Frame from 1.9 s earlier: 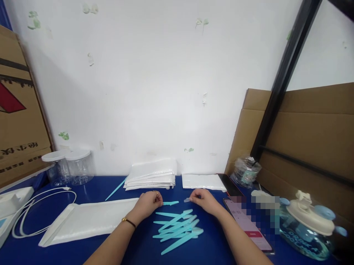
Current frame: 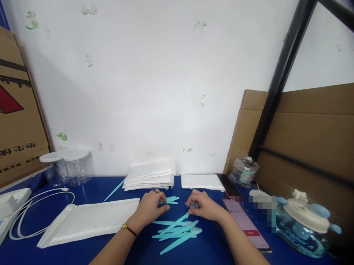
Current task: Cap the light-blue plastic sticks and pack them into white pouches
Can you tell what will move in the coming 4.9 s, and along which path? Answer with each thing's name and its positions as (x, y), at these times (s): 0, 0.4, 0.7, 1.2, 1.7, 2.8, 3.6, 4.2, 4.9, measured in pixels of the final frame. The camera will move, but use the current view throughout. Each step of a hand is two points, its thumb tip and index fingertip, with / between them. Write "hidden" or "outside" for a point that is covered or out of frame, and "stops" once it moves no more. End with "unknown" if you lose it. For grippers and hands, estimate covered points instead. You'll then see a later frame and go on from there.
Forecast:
light-blue plastic stick: (179, 241) (179, 241) (179, 241) (179, 241) (179, 241) (179, 241) (179, 241) (179, 241) (181, 220)
light-blue plastic stick: (177, 222) (173, 207) (162, 201) hidden hidden hidden hidden hidden hidden
light-blue plastic stick: (167, 223) (167, 223) (167, 223) (173, 211) (169, 208) hidden hidden hidden hidden
light-blue plastic stick: hidden hidden hidden hidden hidden (177, 234) (176, 227) (167, 212) hidden
left hand: (167, 208)/(165, 204) (169, 208)/(167, 210) (164, 208)/(164, 200) (168, 211)/(168, 212) (174, 217)/(171, 212) (174, 220)/(172, 223) (172, 228)/(171, 228) (166, 212)/(163, 207) (177, 221)/(175, 223)
right hand: (190, 211)/(189, 207) (191, 210)/(192, 209) (194, 203)/(194, 202) (185, 212)/(189, 217) (192, 217)/(188, 211) (191, 225)/(192, 220) (189, 218)/(189, 218) (193, 201)/(195, 203) (195, 220)/(198, 225)

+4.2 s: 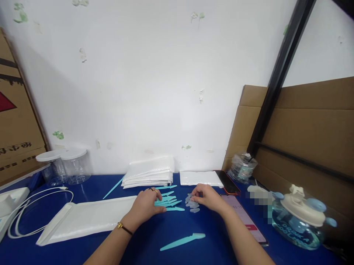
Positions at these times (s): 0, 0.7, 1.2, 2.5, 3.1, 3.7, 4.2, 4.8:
light-blue plastic stick: (182, 241) (180, 217) (168, 228) stops
left hand: (165, 209)/(162, 204) (176, 217)/(173, 220) (169, 213)/(166, 206) (162, 197)/(163, 199) (165, 197)/(165, 199) (162, 204)/(163, 200) stops
right hand: (192, 198)/(194, 199) (193, 216)/(197, 222) (200, 197)/(197, 197) (191, 193)/(189, 194) (184, 195)/(182, 194) (187, 201)/(185, 200) stops

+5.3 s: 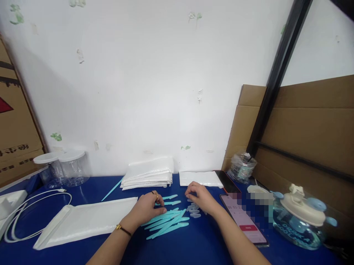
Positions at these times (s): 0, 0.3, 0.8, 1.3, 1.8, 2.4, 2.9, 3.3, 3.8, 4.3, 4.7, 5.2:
left hand: (165, 209)/(163, 206) (163, 209)/(161, 210) (161, 200)/(160, 203) (161, 201)/(160, 203) (163, 200)/(162, 203) (161, 215)/(160, 215) (163, 200)/(159, 205) (166, 201)/(163, 206) (162, 212)/(162, 207) (162, 209)/(161, 211) stops
right hand: (188, 196)/(186, 197) (194, 198)/(194, 198) (188, 192)/(188, 192) (185, 196)/(185, 194) (183, 199)/(182, 197) (198, 205)/(197, 205) (187, 197)/(185, 200) (182, 201)/(180, 203) (192, 209)/(190, 208) (188, 203)/(188, 204) (186, 203)/(183, 204) (186, 202)/(182, 202)

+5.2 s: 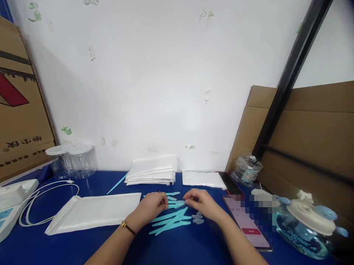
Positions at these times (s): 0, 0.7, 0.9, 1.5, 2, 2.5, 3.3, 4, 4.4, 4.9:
left hand: (166, 206)/(166, 207) (172, 220)/(168, 214) (168, 220)/(168, 218) (167, 217)/(167, 213) (168, 215)/(166, 215) (169, 211)/(167, 211) (165, 215)/(167, 216) (162, 211)/(163, 215) (166, 210)/(166, 214) (167, 222)/(169, 220)
right hand: (188, 201)/(185, 201) (196, 201)/(196, 202) (195, 200)/(194, 201) (197, 207)/(197, 204) (194, 206)/(195, 204) (191, 206)/(191, 203) (195, 213)/(193, 213) (192, 215)/(191, 214) (186, 213)/(184, 214) (211, 214)/(205, 210)

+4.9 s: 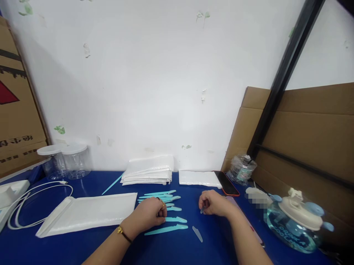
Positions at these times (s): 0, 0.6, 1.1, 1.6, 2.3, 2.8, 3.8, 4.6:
bunch of light-blue plastic sticks: hidden hidden hidden hidden hidden hidden (174, 201) (169, 239)
light-blue plastic stick: (166, 230) (166, 230) (170, 228) (169, 225) (169, 225) (170, 223) hidden hidden
clear plastic cap: (197, 233) (197, 233) (195, 234) (186, 222) (194, 219) (185, 222) hidden hidden
clear plastic cap: (202, 211) (181, 213) hidden hidden hidden hidden hidden hidden
left hand: (163, 222)/(165, 220) (162, 215)/(163, 216) (168, 230)/(167, 222) (167, 227)/(166, 227) (166, 227)/(165, 226) (167, 225)/(166, 225) (165, 211)/(168, 203) (180, 225)/(181, 216)
right hand: (206, 213)/(201, 210) (186, 214)/(183, 215) (199, 240)/(192, 232) (192, 225)/(190, 223) (199, 223)/(194, 219) (188, 224)/(187, 224) (191, 193)/(190, 192) (163, 216)/(156, 217)

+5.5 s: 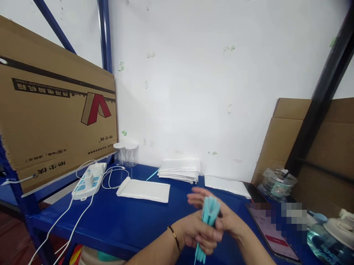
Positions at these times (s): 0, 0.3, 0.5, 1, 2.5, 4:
white padded pouch: (144, 190) (144, 190) (144, 190) (154, 181) (203, 185) (207, 171)
bunch of light-blue plastic sticks: (207, 225) (219, 219) (230, 205) (224, 211) (223, 167) hidden
left hand: (220, 239)/(218, 241) (214, 259)/(214, 240) (170, 218)/(178, 184) (167, 188)/(168, 170) (195, 187)/(207, 193) (186, 180)/(195, 187)
right hand: (221, 227)/(195, 190) (214, 208)/(213, 219) (223, 190)/(227, 199) (215, 199)/(214, 202) (204, 173)/(203, 165) (228, 164)/(231, 173)

